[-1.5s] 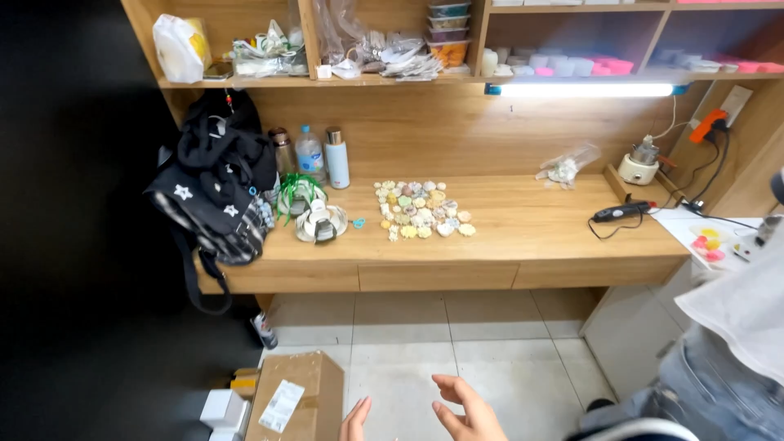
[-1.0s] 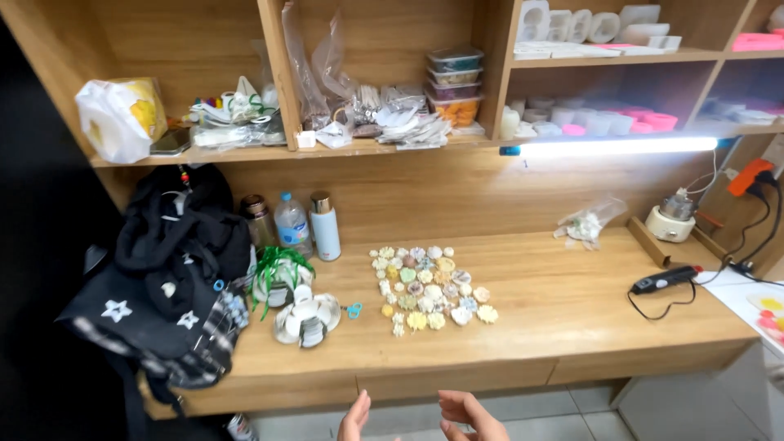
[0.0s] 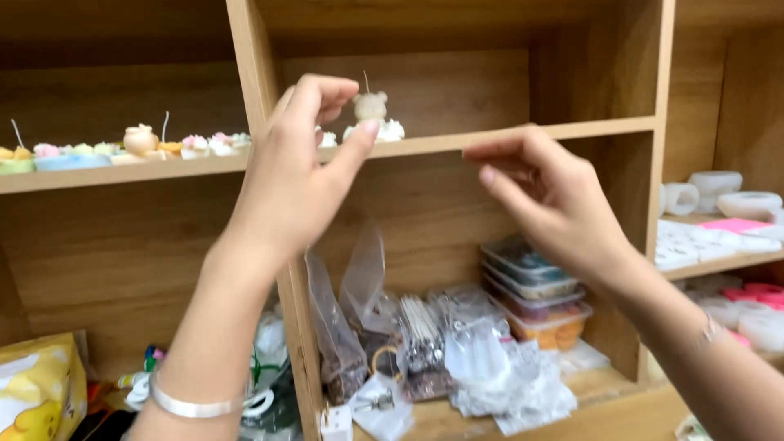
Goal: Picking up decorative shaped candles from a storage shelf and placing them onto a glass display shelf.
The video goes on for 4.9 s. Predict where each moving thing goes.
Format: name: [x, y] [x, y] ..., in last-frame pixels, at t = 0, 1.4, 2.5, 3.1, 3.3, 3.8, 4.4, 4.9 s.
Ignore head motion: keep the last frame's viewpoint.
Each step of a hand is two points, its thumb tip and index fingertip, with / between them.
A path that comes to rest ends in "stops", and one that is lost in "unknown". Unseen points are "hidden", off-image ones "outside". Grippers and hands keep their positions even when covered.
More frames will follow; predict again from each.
white bear candle on a flower base: [372, 119] [390, 115] outside outside outside outside outside outside
left hand: [375, 125]/[349, 94] [410, 91]/outside outside outside outside outside outside outside
right hand: [485, 179]/[472, 152] [471, 125]/[430, 91] outside outside outside outside outside outside

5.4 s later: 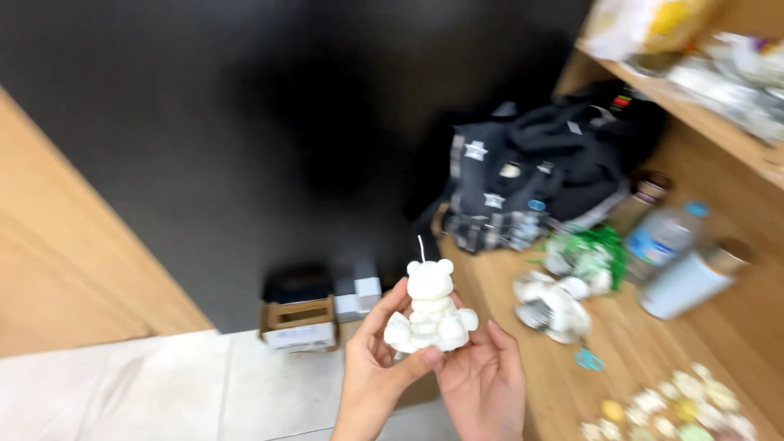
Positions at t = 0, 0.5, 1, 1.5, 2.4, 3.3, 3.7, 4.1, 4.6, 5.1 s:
white bear candle on a flower base: [430, 309] [98, 354] outside outside hidden hidden hidden hidden hidden hidden
left hand: [437, 350]/[409, 282] [19, 408]/[79, 342] outside outside unknown
right hand: [494, 324]/[449, 298] [187, 344]/[155, 325] outside outside unknown

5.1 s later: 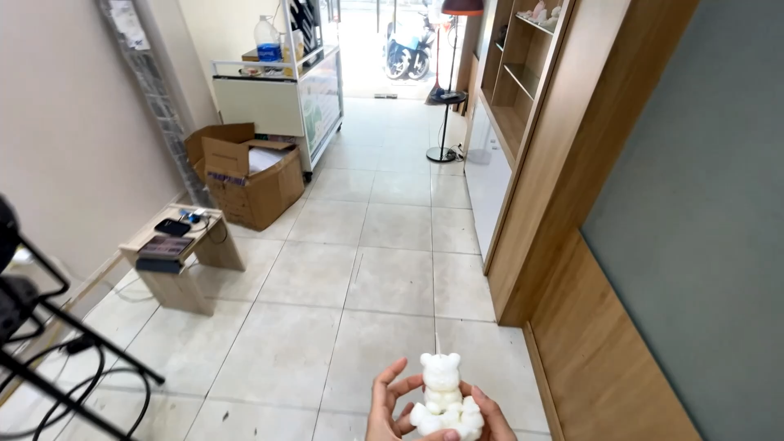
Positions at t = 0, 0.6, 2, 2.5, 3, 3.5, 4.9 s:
white bear candle on a flower base: [443, 399] [439, 268] [468, 129] [499, 90] [526, 51] [562, 19] [567, 28]
left hand: [449, 431]/[400, 359] [411, 254]/[415, 248] [448, 132]/[459, 141] [493, 92]/[496, 91] [514, 51]/[525, 48] [527, 49]/[539, 39] [520, 100]/[538, 85]
right hand: [480, 389]/[445, 377] [454, 256]/[439, 256] [471, 92]/[467, 98] [499, 72]/[504, 73] [528, 44]/[536, 43] [566, 15]/[575, 8] [569, 22]/[581, 19]

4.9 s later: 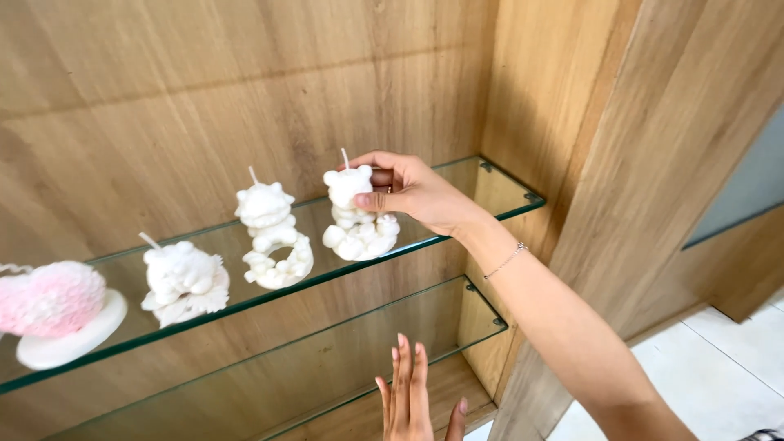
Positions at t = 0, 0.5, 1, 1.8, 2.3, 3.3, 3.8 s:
white bear candle on a flower base: [356, 216] [332, 221] hidden hidden hidden hidden hidden
left hand: [459, 402]/[412, 349] outside/[528, 421] outside outside outside outside outside
right hand: [360, 197]/[346, 173] [607, 314]/[577, 312] outside outside outside outside outside

